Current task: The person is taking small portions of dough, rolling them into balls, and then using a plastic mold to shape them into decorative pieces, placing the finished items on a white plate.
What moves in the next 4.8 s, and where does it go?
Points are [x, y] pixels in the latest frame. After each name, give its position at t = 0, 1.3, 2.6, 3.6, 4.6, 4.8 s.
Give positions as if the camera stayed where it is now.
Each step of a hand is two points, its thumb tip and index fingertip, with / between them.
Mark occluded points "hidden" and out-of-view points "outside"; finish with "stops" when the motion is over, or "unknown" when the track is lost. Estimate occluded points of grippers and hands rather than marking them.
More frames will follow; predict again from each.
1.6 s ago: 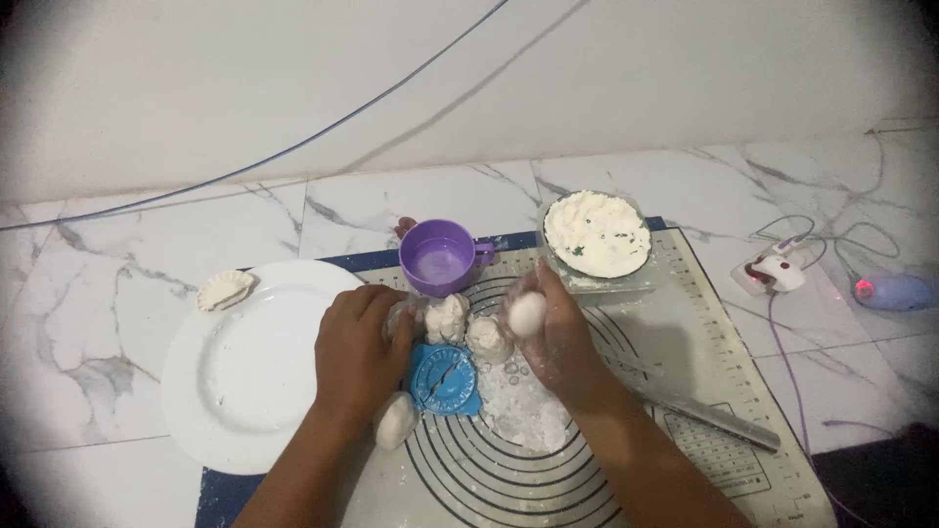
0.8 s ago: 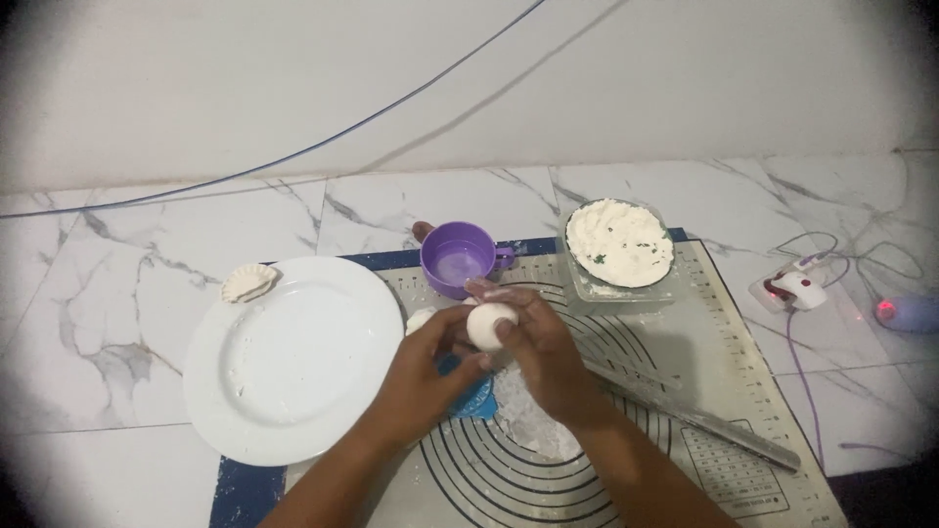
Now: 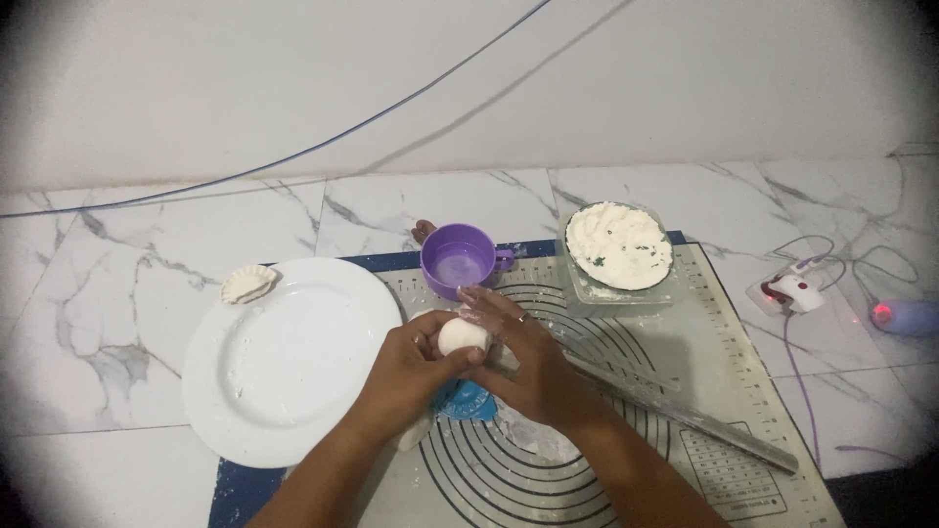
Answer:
smooth white dough ball: [462, 340] [490, 313] [550, 319] [511, 320] [516, 342] [523, 360]
left hand: [478, 357]/[475, 329] [436, 313]/[454, 301] [409, 311]/[420, 305] [418, 313]/[419, 300] [424, 341]/[425, 325] [421, 335]/[423, 321]
right hand: [461, 374]/[460, 313] [482, 340]/[503, 288] [528, 303]/[533, 297] [516, 296]/[496, 281] [515, 321]/[512, 309] [525, 300]/[529, 344]

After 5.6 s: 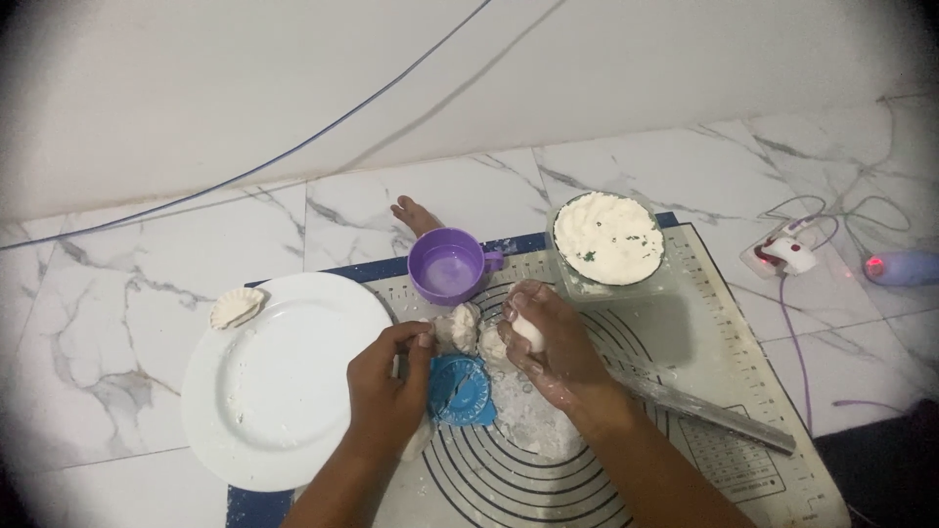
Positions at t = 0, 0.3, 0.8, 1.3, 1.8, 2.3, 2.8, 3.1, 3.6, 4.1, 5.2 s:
smooth white dough ball: [528, 331] [528, 335] [518, 335] [548, 347] [537, 339] [511, 337] [542, 348] [544, 332] [514, 321] [544, 345] [531, 333]
right hand: [517, 302]/[518, 297] [515, 323]/[510, 303] [531, 285]/[509, 317] [549, 291]/[547, 338] [555, 282]/[527, 321] [517, 300]/[506, 305] [552, 287]/[541, 339] [550, 285]/[528, 304] [525, 293]/[512, 286] [547, 283]/[543, 332] [538, 296]/[522, 304]

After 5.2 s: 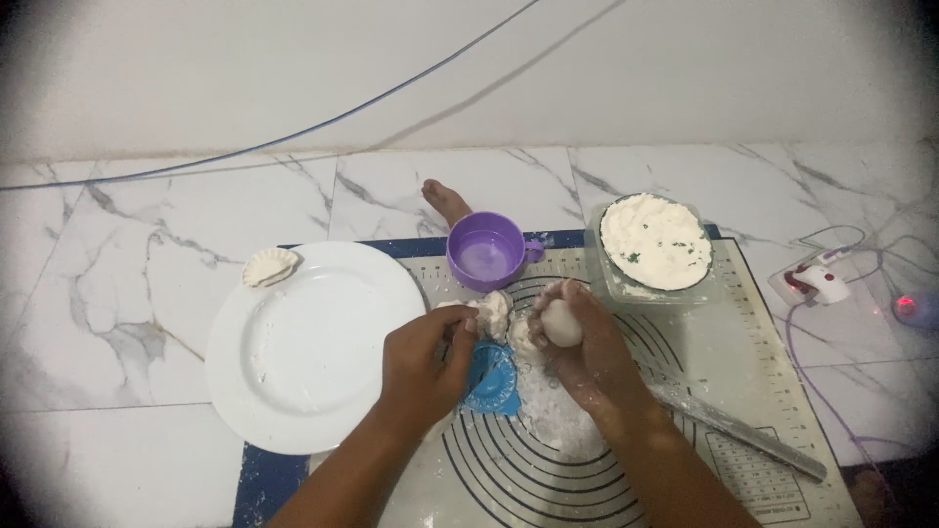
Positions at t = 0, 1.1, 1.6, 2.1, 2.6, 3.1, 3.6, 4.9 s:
smooth white dough ball: [560, 323] [544, 332] [436, 323] [408, 320] [448, 328] [459, 341] [470, 353] [436, 320]
left hand: [465, 318]/[471, 310] [504, 348]/[503, 311] [468, 320]/[458, 301] [432, 283]/[427, 319] [482, 326]/[475, 306] [515, 347]/[519, 341] [500, 342]/[498, 338] [433, 311]/[435, 282]
right hand: [571, 286]/[553, 294] [583, 274]/[533, 315] [589, 276]/[527, 269] [582, 276]/[531, 277] [644, 277]/[552, 239] [642, 297]/[539, 250] [624, 296]/[537, 251] [599, 290]/[530, 254]

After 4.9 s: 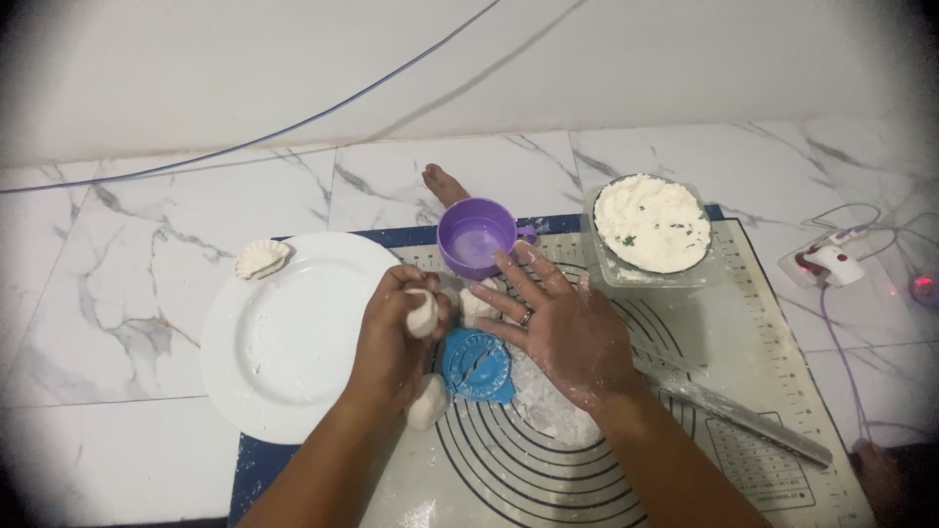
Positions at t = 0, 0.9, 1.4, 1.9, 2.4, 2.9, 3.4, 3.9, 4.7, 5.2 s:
smooth white dough ball: [421, 312] [432, 306] [512, 264] [489, 244] [498, 236] [505, 210] [565, 302] [563, 295] [579, 312] [576, 281]
left hand: [417, 304]/[420, 274] [420, 262]/[445, 275] [410, 279]/[418, 254] [416, 278]/[433, 271] [418, 275]/[433, 271] [417, 276]/[429, 272] [424, 277]/[434, 276] [432, 279]/[438, 279] stops
right hand: [582, 280]/[515, 245] [486, 353]/[495, 292] [503, 288]/[515, 248] [492, 249]/[502, 226] [505, 249]/[505, 221] [509, 220]/[516, 167] [591, 235]/[560, 289] [602, 235]/[558, 278] [593, 239]/[577, 300] [576, 242]/[572, 250]

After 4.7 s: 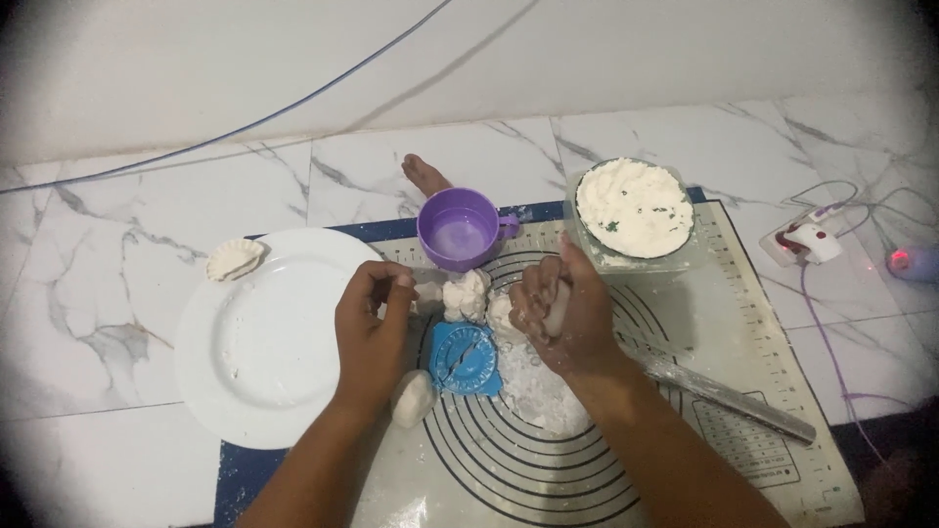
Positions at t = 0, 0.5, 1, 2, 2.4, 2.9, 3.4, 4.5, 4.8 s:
smooth white dough ball: [556, 308] [553, 277] [534, 281] [550, 292] [531, 288] [555, 300] [558, 303] [543, 277] [556, 293]
right hand: [569, 234]/[554, 296] [551, 237]/[548, 245] [542, 249]/[530, 245] [576, 236]/[546, 270] [550, 237]/[518, 254] [552, 239]/[552, 290] [576, 228]/[557, 282] [558, 235]/[535, 244] [567, 235]/[553, 283]

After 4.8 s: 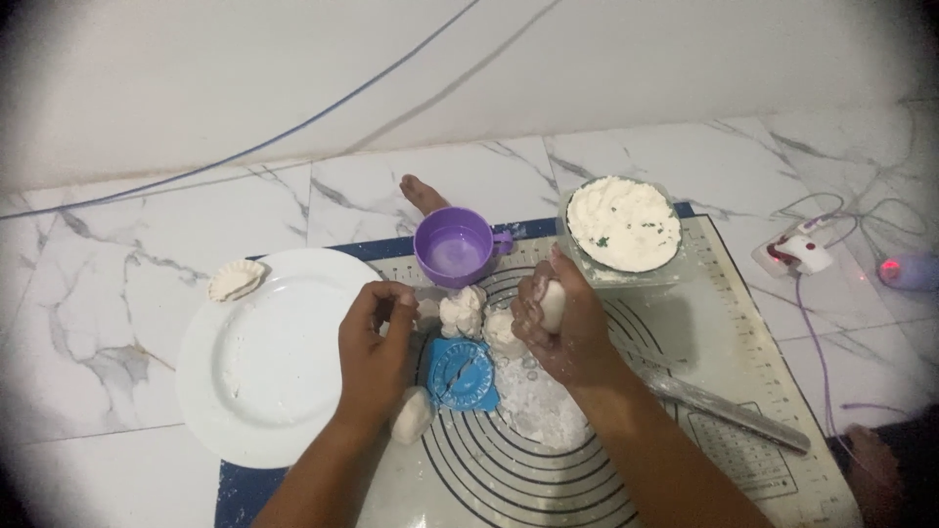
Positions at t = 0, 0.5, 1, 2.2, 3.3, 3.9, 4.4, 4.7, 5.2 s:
smooth white dough ball: [552, 305] [548, 318] [547, 308] [555, 304] hidden hidden [551, 307] [558, 324] [529, 308]
right hand: [562, 248]/[548, 295] [548, 256]/[546, 304] [549, 252]/[533, 299] [562, 248]/[543, 291] [537, 389]/[515, 367] [532, 390]/[527, 371] [573, 299]/[553, 274] [557, 256]/[557, 321] [551, 282]/[512, 272]

